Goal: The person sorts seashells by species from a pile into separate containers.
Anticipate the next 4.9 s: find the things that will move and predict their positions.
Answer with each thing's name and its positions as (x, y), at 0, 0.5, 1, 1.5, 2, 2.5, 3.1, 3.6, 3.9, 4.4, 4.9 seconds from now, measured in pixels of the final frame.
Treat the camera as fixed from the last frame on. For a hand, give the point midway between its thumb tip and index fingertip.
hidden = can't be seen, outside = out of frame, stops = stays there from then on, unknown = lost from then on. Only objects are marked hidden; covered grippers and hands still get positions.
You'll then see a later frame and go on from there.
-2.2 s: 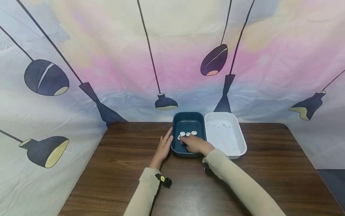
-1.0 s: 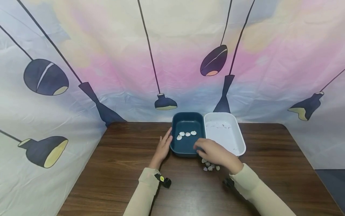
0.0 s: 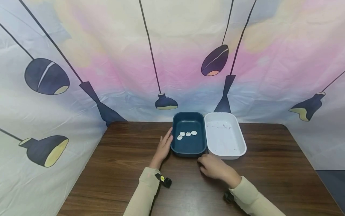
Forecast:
right hand: (196, 167) (188, 176) (188, 181) (189, 189) (190, 189) (192, 184) (187, 161) (182, 151) (182, 149) (182, 147) (182, 141)

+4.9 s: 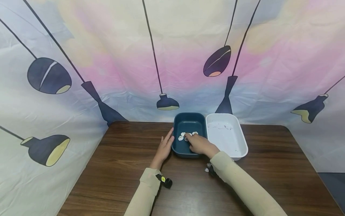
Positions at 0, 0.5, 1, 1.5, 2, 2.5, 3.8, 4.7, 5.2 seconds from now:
small pink-rimmed seashell: (209, 164) (209, 164) (209, 164) (209, 164) hidden hidden hidden (215, 143) (215, 143)
right hand: (183, 141) (186, 139) (194, 145) (200, 156) (204, 166) (203, 169) (202, 171) (211, 145) (211, 144)

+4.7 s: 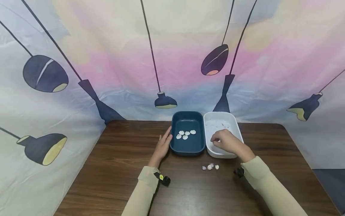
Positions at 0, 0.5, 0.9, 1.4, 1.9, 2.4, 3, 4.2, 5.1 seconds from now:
small pink-rimmed seashell: (212, 142) (212, 141) hidden hidden hidden (211, 132) stops
small cream seashell: (217, 167) (217, 167) (217, 167) (217, 167) (217, 167) (217, 167) hidden hidden (219, 155)
right hand: (208, 143) (209, 142) (208, 142) (208, 136) (209, 137) (211, 147) (210, 165) (212, 173) (216, 157)

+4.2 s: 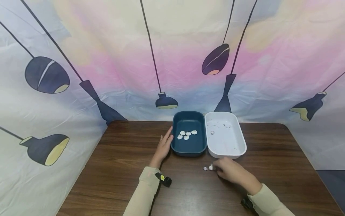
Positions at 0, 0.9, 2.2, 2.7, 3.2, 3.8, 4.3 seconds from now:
small cream seashell: hidden (220, 155) hidden hidden (219, 132) stops
right hand: (213, 173) (217, 157) (215, 142) (216, 137) (215, 136) (210, 145) (203, 163)

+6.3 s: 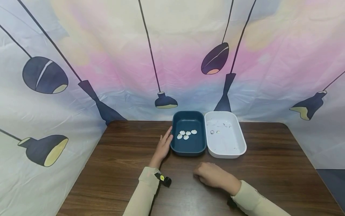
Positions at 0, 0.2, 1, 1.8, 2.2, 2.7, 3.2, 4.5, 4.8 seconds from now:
small purple seashell: hidden hidden hidden (217, 146) (220, 139) hidden hidden (223, 132) (223, 132)
right hand: (195, 179) (195, 180) (202, 169) (214, 148) (217, 142) (218, 136) (218, 134) (207, 161) (205, 168)

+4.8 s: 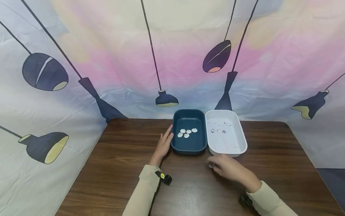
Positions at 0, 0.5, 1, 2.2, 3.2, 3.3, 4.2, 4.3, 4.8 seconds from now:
small mottled seashell: hidden hidden hidden hidden hidden hidden (222, 150) (223, 148) (220, 142)
right hand: (206, 167) (207, 167) (210, 168) (213, 166) (213, 170) (214, 170) (218, 151) (219, 149) (216, 143)

